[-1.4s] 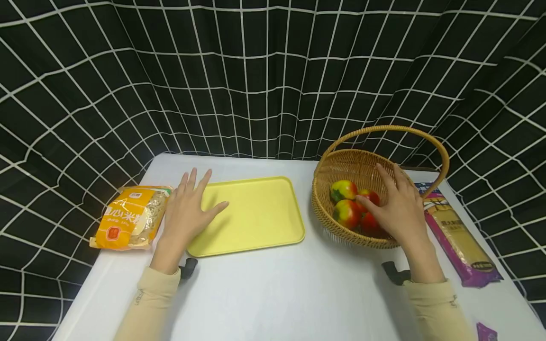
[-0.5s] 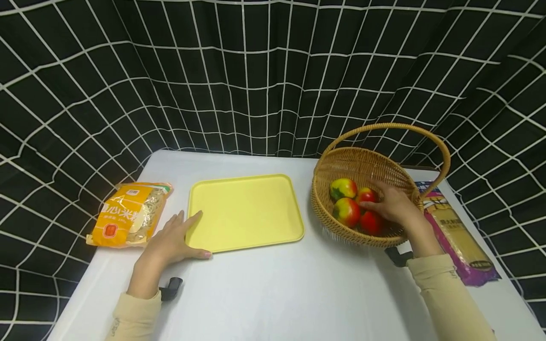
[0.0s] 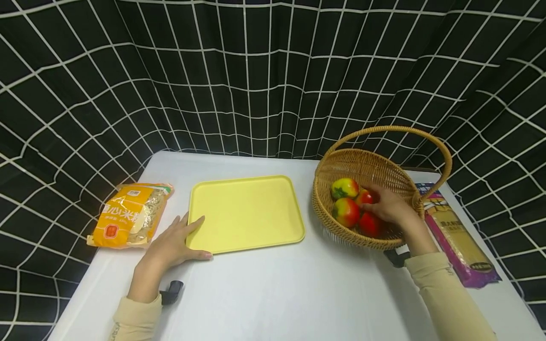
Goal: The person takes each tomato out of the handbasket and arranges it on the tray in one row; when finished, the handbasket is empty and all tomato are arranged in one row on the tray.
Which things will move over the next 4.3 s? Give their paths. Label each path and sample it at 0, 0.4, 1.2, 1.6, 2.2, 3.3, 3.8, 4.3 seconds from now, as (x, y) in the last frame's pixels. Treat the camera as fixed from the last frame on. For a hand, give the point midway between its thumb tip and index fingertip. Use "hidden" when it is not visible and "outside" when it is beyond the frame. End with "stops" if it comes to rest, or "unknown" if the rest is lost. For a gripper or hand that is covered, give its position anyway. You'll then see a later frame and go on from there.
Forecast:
yellow-red tomato with green stem: (366, 199) (367, 198) (359, 178) (316, 179) (249, 188) (203, 207) (200, 210) (201, 213)
right hand: (369, 194) (370, 192) (366, 173) (326, 179) (257, 188) (215, 208) (212, 210) (227, 195)

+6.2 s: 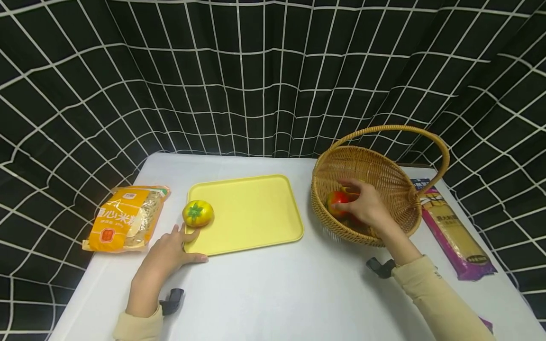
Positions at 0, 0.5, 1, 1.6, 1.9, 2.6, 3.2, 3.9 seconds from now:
red tomato with yellowish top: (339, 204) (340, 203) (338, 203) (337, 197) (337, 188) (334, 177) (305, 170) (256, 183)
right hand: (341, 194) (341, 202) (340, 203) (338, 197) (339, 187) (335, 174) (305, 165) (257, 179)

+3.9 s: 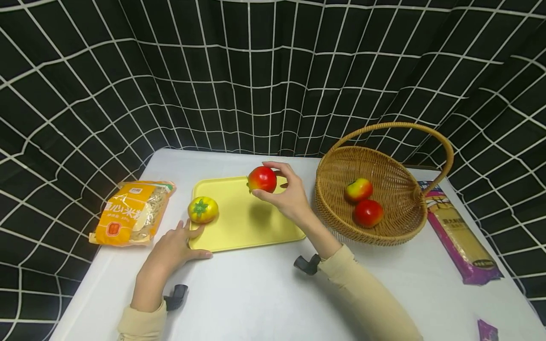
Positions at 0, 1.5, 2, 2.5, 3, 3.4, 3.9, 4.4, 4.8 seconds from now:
red tomato with yellowish top: (262, 181) (231, 204) stops
right hand: (264, 177) (229, 202) (241, 192) (270, 173) (316, 171) (347, 171) (363, 173) (361, 180) (361, 187)

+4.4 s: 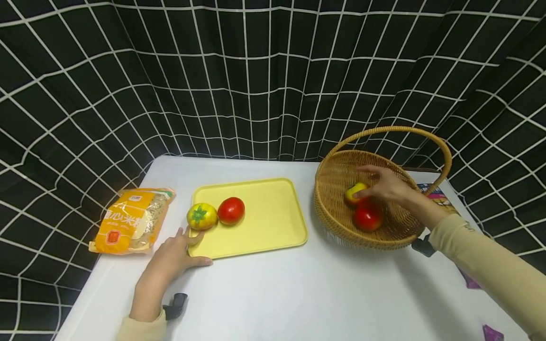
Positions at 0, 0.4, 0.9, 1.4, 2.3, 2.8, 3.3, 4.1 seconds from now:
yellow-red tomato with green stem: (357, 194) (358, 194) (354, 195) (357, 190) (317, 187) (274, 190) (261, 197) (258, 205)
right hand: (360, 183) (361, 191) (356, 193) (356, 188) (323, 184) (280, 187) (267, 195) (264, 204)

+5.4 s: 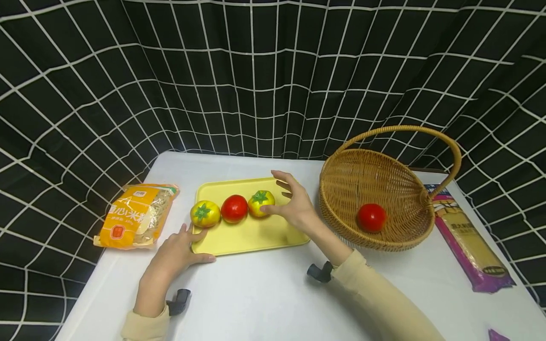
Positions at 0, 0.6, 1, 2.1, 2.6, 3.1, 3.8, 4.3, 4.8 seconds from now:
red tomato: (371, 217) (371, 217) (371, 217) (371, 217) (371, 217) (371, 217) (373, 206) (372, 179) (354, 171)
right hand: (272, 190) (307, 172) (343, 169) (370, 197) (369, 206) (372, 212) (374, 200) (377, 171) (358, 161)

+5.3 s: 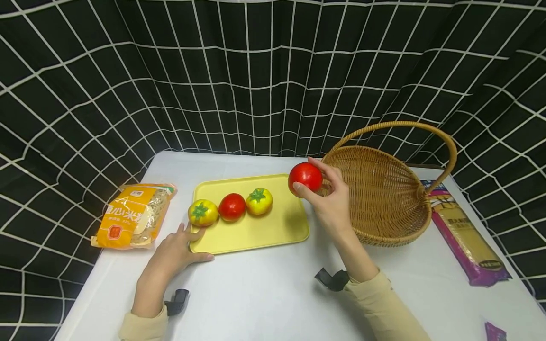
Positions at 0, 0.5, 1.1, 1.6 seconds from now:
red tomato: (305, 180) (287, 188) (288, 198) (286, 201)
right hand: (308, 170) (287, 181) (289, 191) (286, 194)

